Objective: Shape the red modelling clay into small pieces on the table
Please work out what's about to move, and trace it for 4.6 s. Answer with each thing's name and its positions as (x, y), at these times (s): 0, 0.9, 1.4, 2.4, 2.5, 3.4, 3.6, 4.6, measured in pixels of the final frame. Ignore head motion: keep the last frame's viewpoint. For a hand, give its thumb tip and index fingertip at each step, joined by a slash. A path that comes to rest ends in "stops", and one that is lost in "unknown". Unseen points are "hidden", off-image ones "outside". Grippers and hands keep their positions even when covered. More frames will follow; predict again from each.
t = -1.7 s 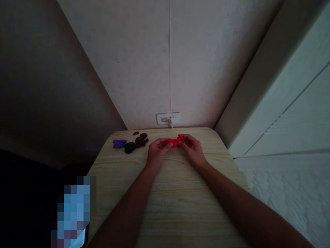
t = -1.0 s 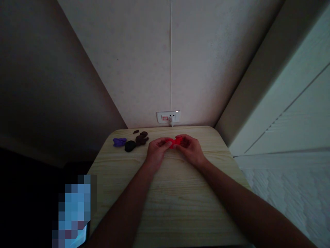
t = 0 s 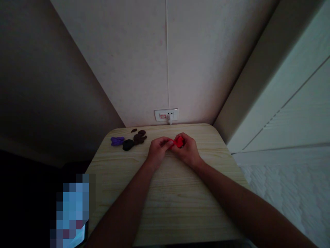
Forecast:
left hand: (175, 142)/(174, 143) (175, 142)/(174, 142) (174, 139)/(173, 142) (175, 144)/(172, 140) (175, 143)/(173, 138) (178, 144)/(176, 141) (177, 143)/(176, 142) (178, 144)/(175, 135)
right hand: (172, 145)/(176, 143) (172, 145)/(177, 141) (174, 142)/(179, 141) (174, 141)/(175, 141) stops

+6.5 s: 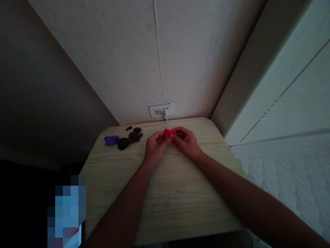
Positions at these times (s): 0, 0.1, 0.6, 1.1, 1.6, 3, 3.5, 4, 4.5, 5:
left hand: (173, 138)/(170, 132) (171, 137)/(168, 131) (166, 138)/(164, 130) (169, 136)/(164, 134) (169, 136)/(163, 136) (168, 134)/(167, 134) (166, 133)/(166, 132) (168, 135)/(167, 131) (167, 134)/(166, 131) (170, 135)/(173, 136)
right hand: (171, 134)/(170, 132) (171, 134)/(172, 131) (173, 135)/(172, 137) (170, 138)/(171, 139) (170, 135)/(170, 136) (170, 138)/(165, 135) (167, 140)/(165, 130) (167, 139)/(166, 134) (166, 141)/(166, 133) (171, 137)/(167, 133)

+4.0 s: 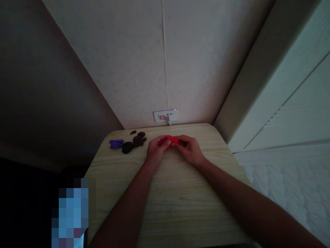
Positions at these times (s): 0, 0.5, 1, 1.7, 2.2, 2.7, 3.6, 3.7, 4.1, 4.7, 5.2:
left hand: (172, 140)/(170, 137) (170, 140)/(170, 136) (174, 140)/(177, 141) (174, 142)/(174, 139) (173, 142)/(173, 139) (173, 140)/(171, 136) (172, 140)/(171, 138) (173, 141)/(171, 137) (174, 142)/(172, 139) (173, 139)/(172, 137) (172, 140)/(171, 136)
right hand: (171, 144)/(169, 139) (170, 146)/(169, 138) (175, 142)/(171, 138) (172, 143)/(170, 138) (173, 144)/(169, 140) (172, 143)/(170, 137) (171, 146)/(171, 138) (172, 146)/(172, 138) (172, 145)/(172, 144) (175, 138)/(174, 135) (175, 136)/(174, 135)

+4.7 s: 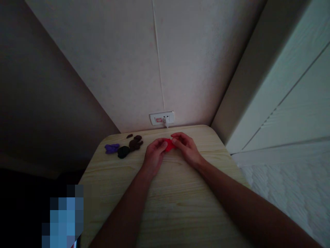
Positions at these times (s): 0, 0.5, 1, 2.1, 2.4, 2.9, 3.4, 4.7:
right hand: (171, 141)/(171, 139) (171, 140)/(170, 138) (168, 144)/(170, 133) (165, 150)/(166, 138) (167, 148)/(167, 148) (171, 147)/(170, 152) (171, 146)/(171, 144) (169, 148)/(170, 144)

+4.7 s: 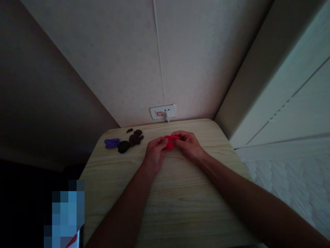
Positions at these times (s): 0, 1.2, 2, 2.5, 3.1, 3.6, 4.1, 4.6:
red modelling clay: (171, 141) (169, 136) (174, 141) (176, 136) stops
left hand: (170, 138)/(171, 141) (170, 139)/(165, 130) (173, 138)/(174, 139) (177, 140)/(172, 138) (169, 140)/(171, 140) (170, 137)/(167, 135) (170, 139)/(171, 140) (168, 136)/(168, 138)
right hand: (170, 142)/(171, 138) (171, 135)/(172, 141) (171, 138)/(172, 138) (175, 134)/(176, 136) (171, 141)/(171, 138) (174, 137)/(176, 133) (172, 139)/(174, 136) (173, 136)/(175, 135)

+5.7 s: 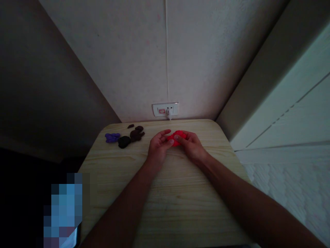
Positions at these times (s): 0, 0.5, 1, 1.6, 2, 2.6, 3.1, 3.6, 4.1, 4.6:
red modelling clay: (176, 137) (177, 134) (176, 138) (173, 143) (172, 148) (170, 147) (174, 142) (176, 142) (172, 137) (175, 137)
left hand: (176, 140)/(170, 131) (177, 138)/(171, 132) (175, 140)/(172, 135) (173, 136)/(168, 133) (174, 137)/(172, 138) (171, 134)/(170, 136) (175, 138)/(173, 137) (175, 139)/(173, 136) (172, 139)/(164, 132) (171, 136)/(168, 131)
right hand: (175, 135)/(174, 139) (177, 133)/(177, 132) (174, 137)/(175, 137) (172, 139)/(174, 137) (172, 139)/(173, 141) (171, 141)/(173, 138) (175, 136)/(176, 135) (176, 134)/(176, 134) (168, 144)/(168, 136) (172, 140)/(174, 145)

